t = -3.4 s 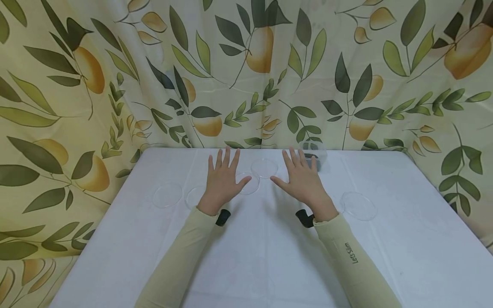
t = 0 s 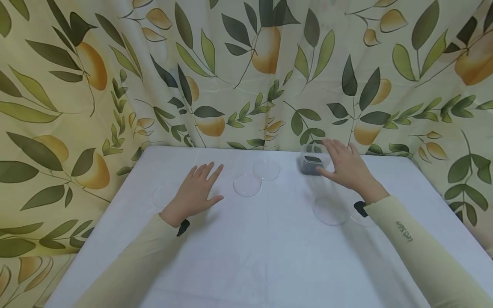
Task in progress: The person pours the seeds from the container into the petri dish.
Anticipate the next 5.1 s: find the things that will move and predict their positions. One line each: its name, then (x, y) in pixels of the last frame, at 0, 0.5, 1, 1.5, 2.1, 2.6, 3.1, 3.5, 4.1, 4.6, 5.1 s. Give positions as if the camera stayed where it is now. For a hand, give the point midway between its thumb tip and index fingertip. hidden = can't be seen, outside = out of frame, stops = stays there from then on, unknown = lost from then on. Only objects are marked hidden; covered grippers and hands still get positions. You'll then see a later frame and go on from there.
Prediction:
left hand: (231, 181) (216, 187) (207, 192) (205, 194) stops

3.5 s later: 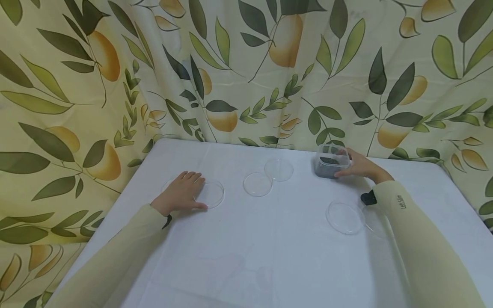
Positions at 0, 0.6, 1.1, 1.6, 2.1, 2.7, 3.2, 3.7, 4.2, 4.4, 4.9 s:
clear plastic seed container: (331, 161) (331, 162) (332, 162) (331, 162) (331, 162) (328, 160) (327, 160) (327, 160) (326, 158) (323, 159) (313, 163)
right hand: (344, 163) (345, 161) (345, 161) (343, 163) (343, 162) (342, 157) (338, 159) (339, 160) (340, 159) (337, 161) (328, 165)

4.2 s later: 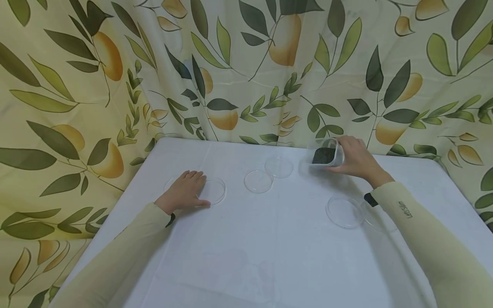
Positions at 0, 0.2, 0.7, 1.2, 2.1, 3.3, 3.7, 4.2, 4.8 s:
clear plastic seed container: (325, 155) (322, 155) (313, 160) (301, 168) (280, 171) (252, 166) (244, 168) (237, 169) (231, 167)
right hand: (338, 156) (336, 157) (327, 161) (316, 170) (295, 172) (267, 166) (258, 168) (251, 168) (245, 166)

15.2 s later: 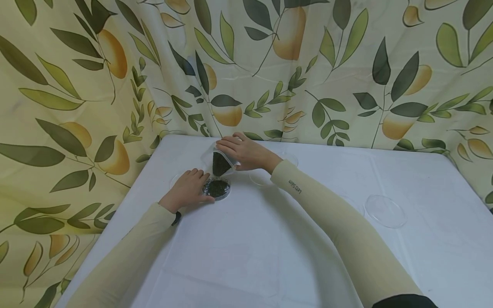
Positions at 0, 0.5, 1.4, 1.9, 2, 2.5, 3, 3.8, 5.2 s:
clear plastic seed container: (220, 161) (222, 162) (227, 160) (236, 156) (241, 154) (265, 145) (291, 138) (320, 144) (322, 154)
right hand: (234, 158) (235, 160) (241, 157) (252, 153) (256, 152) (280, 146) (306, 140) (334, 144) (336, 153)

